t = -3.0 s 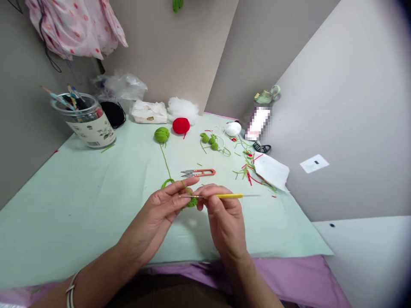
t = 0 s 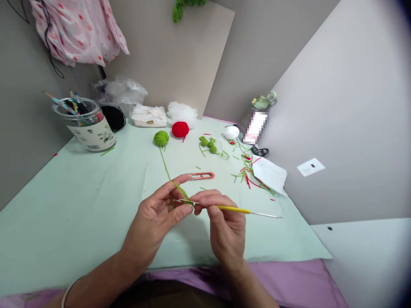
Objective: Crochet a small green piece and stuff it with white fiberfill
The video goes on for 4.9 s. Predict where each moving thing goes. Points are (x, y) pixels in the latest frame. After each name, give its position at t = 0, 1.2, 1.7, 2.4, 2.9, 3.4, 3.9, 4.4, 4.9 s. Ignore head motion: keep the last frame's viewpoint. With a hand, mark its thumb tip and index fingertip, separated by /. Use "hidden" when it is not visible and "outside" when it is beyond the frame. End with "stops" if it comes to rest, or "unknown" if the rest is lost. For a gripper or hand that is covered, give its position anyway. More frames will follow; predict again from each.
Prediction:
yellow-handled crochet hook: (230, 209) (228, 189) (216, 233) (231, 197) (236, 202) (209, 251) (228, 206) (229, 197) (225, 206)
small green crochet piece: (189, 204) (203, 199) (198, 200) (190, 202) (186, 203) (189, 204) (190, 207) (189, 210) (193, 208)
left hand: (192, 202)/(188, 178) (194, 194)/(200, 177) (197, 199)/(196, 176) (194, 202)/(193, 181) (190, 203)/(191, 185) (192, 201)/(193, 180) stops
right hand: (210, 205)/(201, 205) (222, 186)/(213, 189) (199, 206)/(191, 199) (215, 193)/(206, 194) (219, 199)/(207, 200) (196, 219)/(188, 212) (208, 202)/(199, 201) (217, 196)/(208, 197) (210, 200)/(201, 199)

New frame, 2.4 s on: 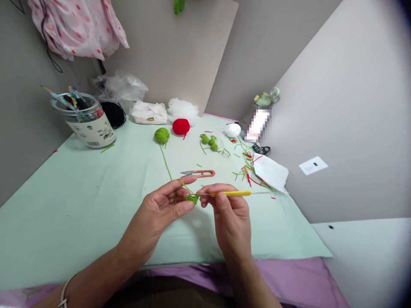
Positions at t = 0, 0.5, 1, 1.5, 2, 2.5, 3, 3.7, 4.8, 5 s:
yellow-handled crochet hook: (234, 194) (239, 200) (211, 249) (231, 203) (232, 195) (227, 204) (229, 196) (235, 196) (228, 196) (230, 194)
small green crochet piece: (192, 199) (188, 200) (191, 202) (192, 204) (190, 208) (194, 205) (195, 203) (194, 206) (193, 203) (192, 203)
right hand: (218, 191)/(208, 192) (221, 197)/(209, 198) (198, 217)/(190, 209) (210, 200)/(201, 198) (220, 194)/(210, 195) (212, 197)/(203, 197) (212, 194)/(204, 193) (222, 194)/(210, 199) (211, 194)/(204, 194) (216, 192)/(208, 194)

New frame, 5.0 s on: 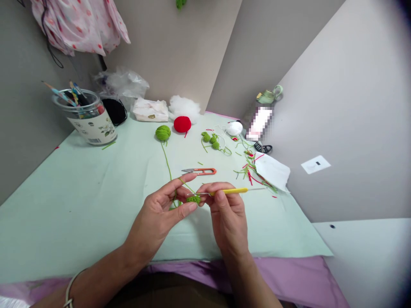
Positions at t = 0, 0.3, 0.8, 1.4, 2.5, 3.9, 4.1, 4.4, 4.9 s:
yellow-handled crochet hook: (232, 191) (235, 189) (243, 214) (223, 241) (238, 197) (234, 205) (235, 207) (236, 205) (246, 204)
left hand: (199, 199)/(195, 175) (194, 195)/(193, 177) (186, 200)/(194, 181) (195, 197)/(192, 175) (196, 197)/(200, 175) (196, 194)/(195, 180) (197, 195)/(196, 179) (196, 196)/(196, 182) (195, 197)/(193, 192)
right hand: (218, 189)/(209, 191) (223, 188)/(213, 192) (217, 205)/(205, 203) (204, 207)/(193, 204) (222, 195)/(211, 196) (210, 196)/(202, 192) (211, 196)/(204, 192) (213, 195)/(205, 191) (226, 196)/(218, 192)

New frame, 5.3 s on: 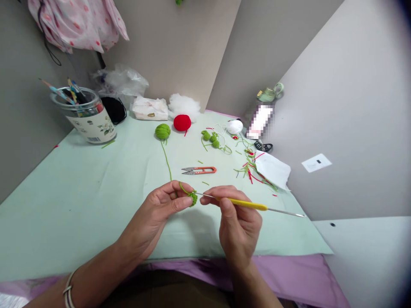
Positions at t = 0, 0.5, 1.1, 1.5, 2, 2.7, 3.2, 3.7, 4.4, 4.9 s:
yellow-handled crochet hook: (244, 204) (241, 206) (246, 203) (243, 206) (239, 208) (258, 219) (279, 265) (304, 252) outside (266, 244)
small green crochet piece: (192, 198) (195, 201) (192, 198) (193, 199) (190, 196) (181, 209) (212, 265) (211, 257) (196, 251) (195, 252)
left hand: (195, 196)/(192, 195) (199, 198)/(195, 196) (197, 197)/(192, 196) (197, 197)/(192, 196) (193, 192)/(194, 175) (190, 205)/(193, 186) (214, 249)/(207, 194) (214, 257)/(212, 207) (204, 246)/(197, 190) (183, 220)/(203, 196)
right hand: (223, 197)/(215, 194) (218, 198)/(208, 197) (225, 198)/(215, 197) (221, 198)/(210, 197) (215, 200)/(205, 195) (222, 209)/(210, 210) (231, 250)/(223, 256) (273, 243)/(258, 253) (203, 258)/(186, 300) (230, 236)/(219, 234)

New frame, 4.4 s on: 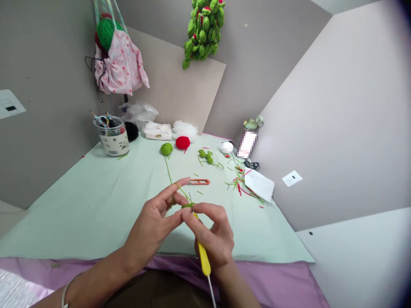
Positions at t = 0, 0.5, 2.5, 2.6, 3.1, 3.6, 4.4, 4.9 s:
yellow-handled crochet hook: (202, 253) (223, 202) (185, 174) (191, 183) (215, 207) (219, 219) (208, 223) (219, 204)
small green crochet piece: (188, 207) (187, 207) (163, 191) (167, 194) (184, 199) (186, 204) (186, 204) (189, 206)
left hand: (192, 203)/(191, 180) (182, 187)/(194, 182) (167, 180)/(169, 178) (169, 184)/(173, 183) (186, 198)/(186, 186) (189, 197)/(190, 181) (192, 196)/(196, 186) (191, 200)/(193, 186)
right hand: (192, 218)/(183, 213) (206, 199)/(201, 199) (164, 259)/(167, 252) (178, 222)/(178, 213) (199, 202)/(192, 198) (200, 210)/(192, 202) (192, 205)/(186, 197) (205, 201)/(197, 201)

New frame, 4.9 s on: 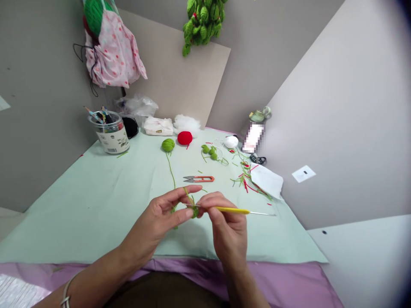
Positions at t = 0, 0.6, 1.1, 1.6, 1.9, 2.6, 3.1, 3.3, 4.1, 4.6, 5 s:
yellow-handled crochet hook: (230, 210) (237, 200) (217, 254) (228, 210) (214, 236) (231, 199) (211, 247) (230, 221) (231, 201) (240, 215) (241, 212)
small green crochet piece: (194, 211) (192, 209) (190, 206) (190, 208) (189, 212) (188, 207) stops
left hand: (196, 205)/(199, 187) (193, 205)/(195, 186) (194, 205)/(193, 180) (192, 204)/(196, 186) (192, 197)/(196, 187) (190, 203)/(193, 188) (193, 207)/(195, 186) (190, 201)/(194, 184) (188, 201)/(193, 187) (190, 206)/(194, 188) (190, 204)/(192, 184)
right hand: (213, 206)/(204, 207) (221, 200)/(210, 206) (200, 219)/(186, 214) (209, 204)/(199, 203) (200, 211)/(190, 205) (216, 197)/(206, 201) (197, 218)/(186, 209) (207, 211)/(197, 205) (218, 198)/(207, 198) (222, 209)/(210, 206) (223, 207)/(212, 207)

